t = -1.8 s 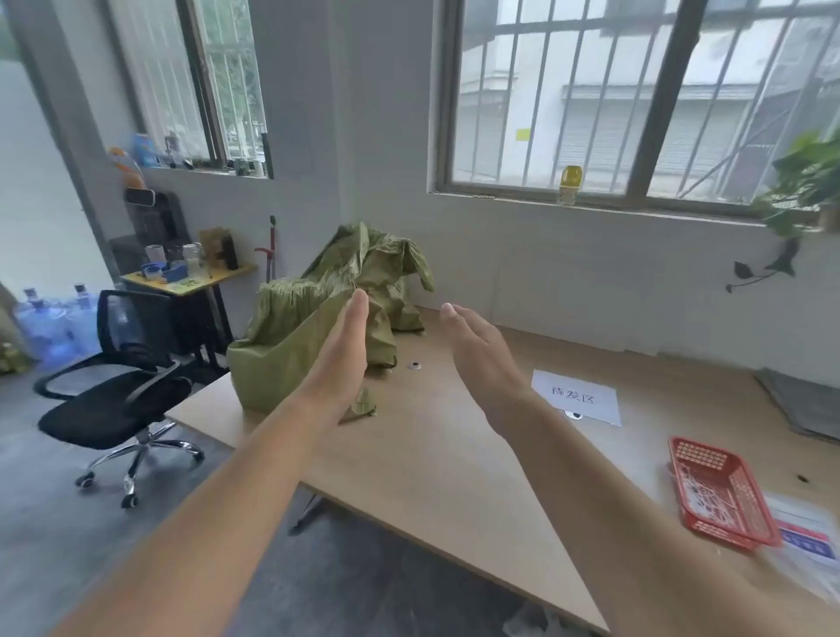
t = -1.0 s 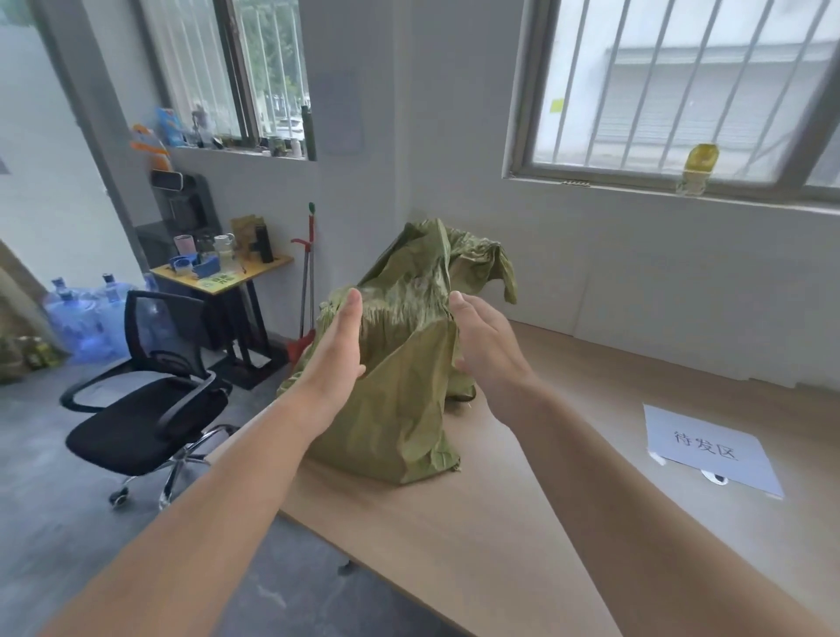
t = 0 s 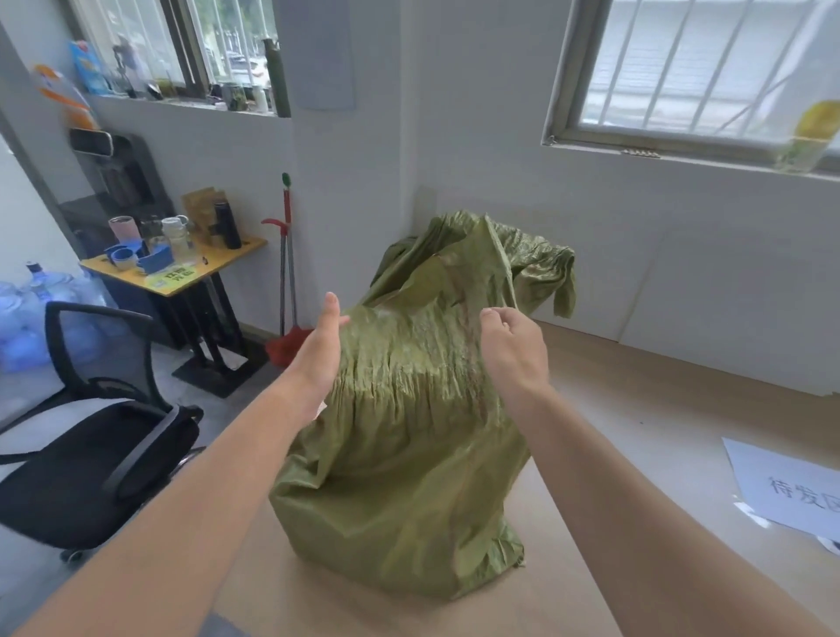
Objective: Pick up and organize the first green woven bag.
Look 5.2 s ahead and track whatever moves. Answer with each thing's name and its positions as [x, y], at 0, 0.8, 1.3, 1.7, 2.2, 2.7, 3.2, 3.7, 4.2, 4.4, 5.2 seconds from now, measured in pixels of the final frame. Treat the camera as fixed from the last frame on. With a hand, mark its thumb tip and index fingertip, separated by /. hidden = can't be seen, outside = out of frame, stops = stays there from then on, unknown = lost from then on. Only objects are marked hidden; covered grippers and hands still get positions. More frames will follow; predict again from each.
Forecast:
green woven bag: [407, 433] [409, 428] [413, 398] [448, 396] [593, 451] outside outside outside outside outside outside
left hand: [330, 292]/[352, 315] [378, 350]/[361, 358] [369, 296]/[371, 286] [399, 278]/[403, 253] [648, 314]/[638, 268] outside outside outside outside outside outside
right hand: [492, 309]/[480, 317] [494, 335]/[488, 344] [533, 292]/[519, 289] [614, 273]/[589, 273] outside outside outside outside outside outside outside

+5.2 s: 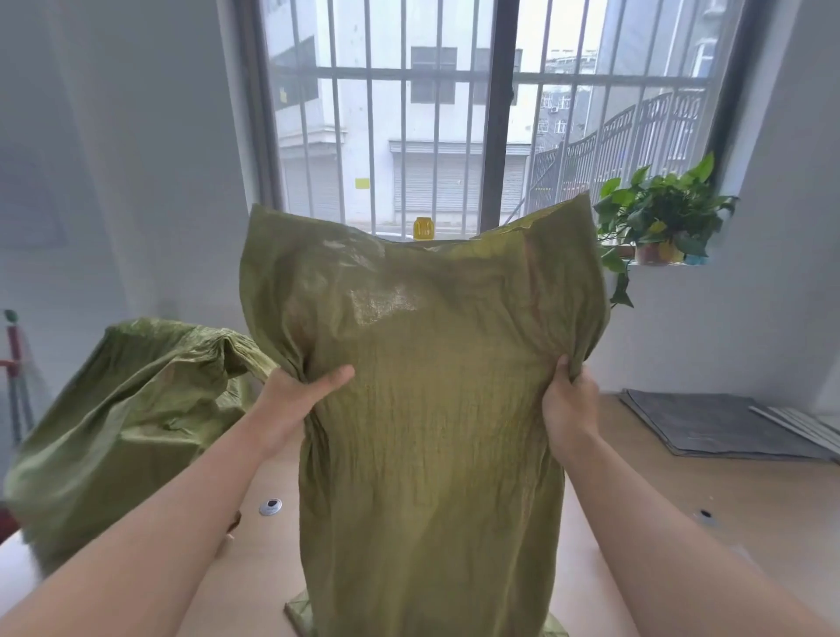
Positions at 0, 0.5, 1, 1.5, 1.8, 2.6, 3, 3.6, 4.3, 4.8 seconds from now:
green woven bag: [430, 447] [432, 453] [434, 463] [431, 476] [430, 479] [435, 488] [434, 490] [437, 501] [441, 506] [442, 492]
left hand: [347, 362]/[331, 349] [342, 362]/[344, 356] [367, 359]/[368, 348] [391, 387]/[387, 370] [391, 391]/[391, 379] [413, 406]/[413, 401] [415, 393]/[410, 398] [437, 385]/[426, 389] [435, 386]/[435, 384] [443, 363]/[468, 373]
right hand: [568, 355]/[555, 355] [545, 344]/[564, 346] [515, 367]/[520, 356] [510, 367]/[495, 363] [497, 362]/[487, 356] [483, 384]/[473, 377] [484, 381]/[470, 379] [457, 387]/[458, 371] [449, 398]/[450, 388] [446, 392]/[433, 367]

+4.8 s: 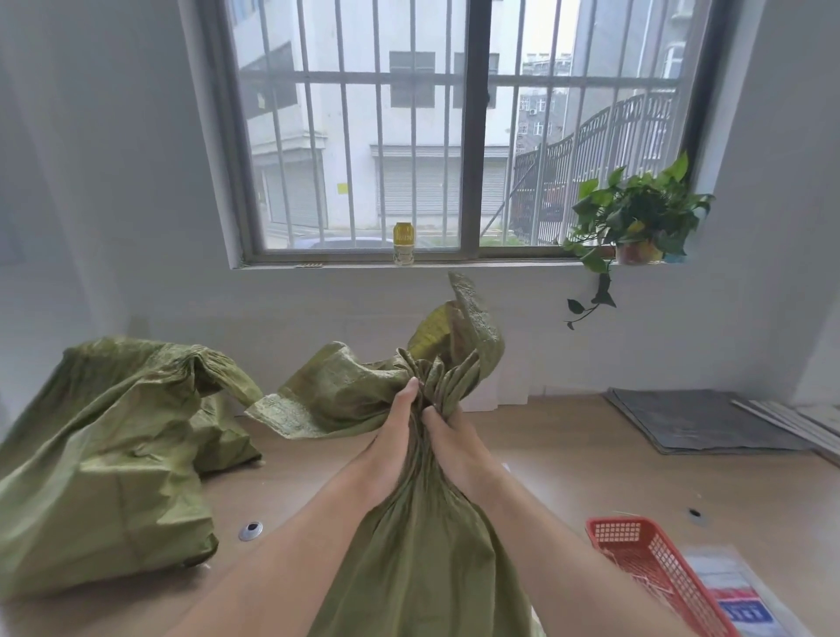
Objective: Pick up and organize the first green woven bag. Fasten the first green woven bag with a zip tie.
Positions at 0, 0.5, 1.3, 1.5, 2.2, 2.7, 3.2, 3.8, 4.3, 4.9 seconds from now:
green woven bag: [423, 519] [424, 509] [412, 499] [417, 508] [441, 509] [440, 546] [465, 573] [515, 615] outside outside
left hand: [420, 379]/[448, 388] [412, 364]/[454, 391] [429, 426]/[424, 396] [434, 482]/[431, 422] [458, 438]/[453, 421] [449, 489]/[442, 503] [463, 505]/[463, 524] [495, 515]/[508, 534] [597, 562]/[607, 585] [716, 614]/outside
right hand: [424, 410]/[411, 383] [416, 430]/[403, 392] [397, 403]/[401, 392] [405, 384]/[401, 397] [409, 379]/[404, 402] [417, 384]/[430, 412] [469, 391]/[470, 416] [582, 471]/[565, 472] [679, 587]/[659, 589] outside

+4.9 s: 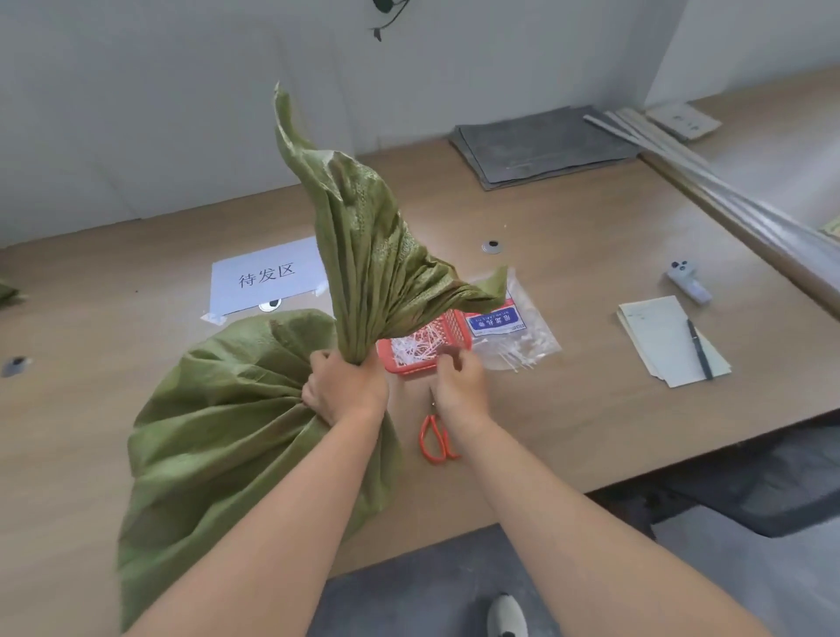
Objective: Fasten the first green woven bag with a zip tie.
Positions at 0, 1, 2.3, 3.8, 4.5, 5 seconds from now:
green woven bag: [262, 420] [355, 389] [317, 396] [140, 392] [122, 394] [123, 405]
white zip tie: hidden [522, 370] [479, 351] hidden hidden [104, 282]
left hand: [363, 342]/[366, 365] [452, 344]/[446, 360] [418, 315]/[427, 330] [129, 268]/[133, 257] [66, 251]/[132, 261] [81, 286]/[114, 283]
right hand: [437, 358]/[426, 359] [517, 381]/[516, 367] [480, 350]/[483, 349] [119, 270]/[126, 264] [61, 298]/[88, 291] [111, 283]/[127, 292]

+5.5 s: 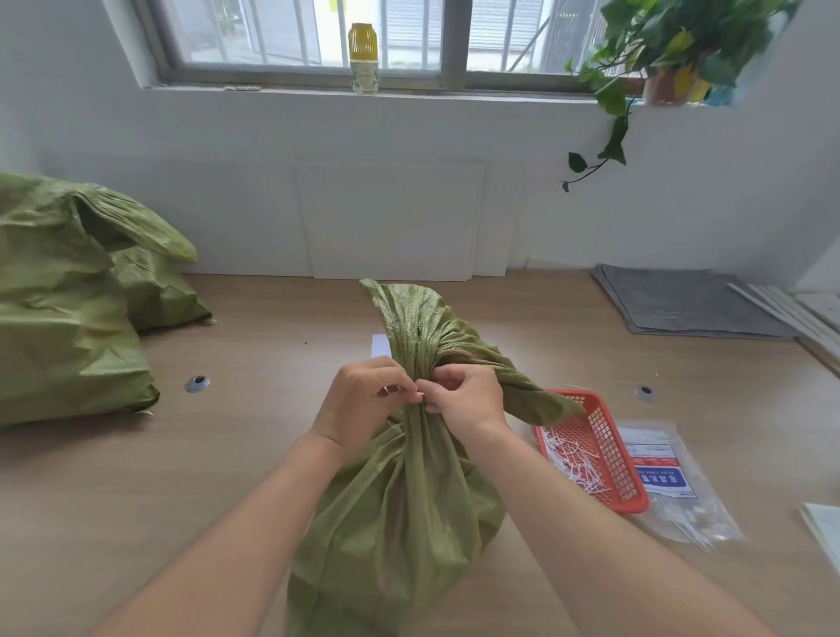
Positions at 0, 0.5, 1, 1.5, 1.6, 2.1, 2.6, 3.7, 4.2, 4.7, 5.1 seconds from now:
white zip tie: [420, 394] [422, 391] [427, 397] [424, 405] [425, 405] [437, 402] [439, 394] [424, 395] stops
left hand: [416, 396]/[412, 394] [414, 395]/[422, 388] [417, 400]/[426, 399] [423, 414]/[423, 404] [425, 415]/[421, 405] [431, 403]/[436, 398] [430, 400]/[434, 395] [422, 398]/[414, 399] [409, 402]/[403, 403] [386, 351]/[410, 346] [393, 366]/[405, 340]
right hand: [416, 386]/[426, 383] [425, 399]/[425, 387] [430, 404]/[429, 395] [434, 409]/[425, 399] [437, 409]/[426, 399] [445, 394]/[456, 388] [451, 394]/[468, 394] [430, 392]/[435, 412] [425, 400]/[432, 422] [484, 320]/[442, 357] [511, 334]/[457, 359]

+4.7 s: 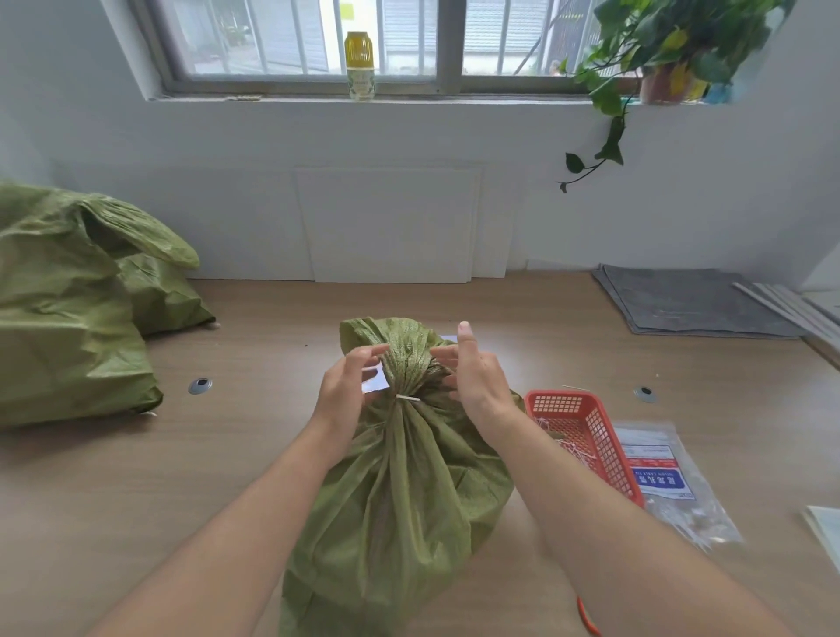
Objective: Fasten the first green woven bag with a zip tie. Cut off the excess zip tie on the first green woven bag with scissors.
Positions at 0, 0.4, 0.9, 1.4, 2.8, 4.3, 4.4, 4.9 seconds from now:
orange-handled scissors: [585, 615] [585, 615] [585, 615] [585, 615] [603, 589] [686, 464] [671, 458] [535, 420]
left hand: [368, 351]/[393, 347] [369, 365]/[385, 341] [407, 432]/[428, 398] [575, 545]/[569, 487] [573, 560]/[562, 544] [644, 456]/[591, 412] [627, 455]/[574, 408] [438, 423]/[433, 389]
right hand: [463, 320]/[425, 357] [488, 333]/[438, 358] [541, 410]/[477, 413] [707, 523]/[623, 518] [605, 623]/[611, 606] [652, 464]/[656, 470] [638, 459]/[642, 466] [512, 422]/[519, 430]

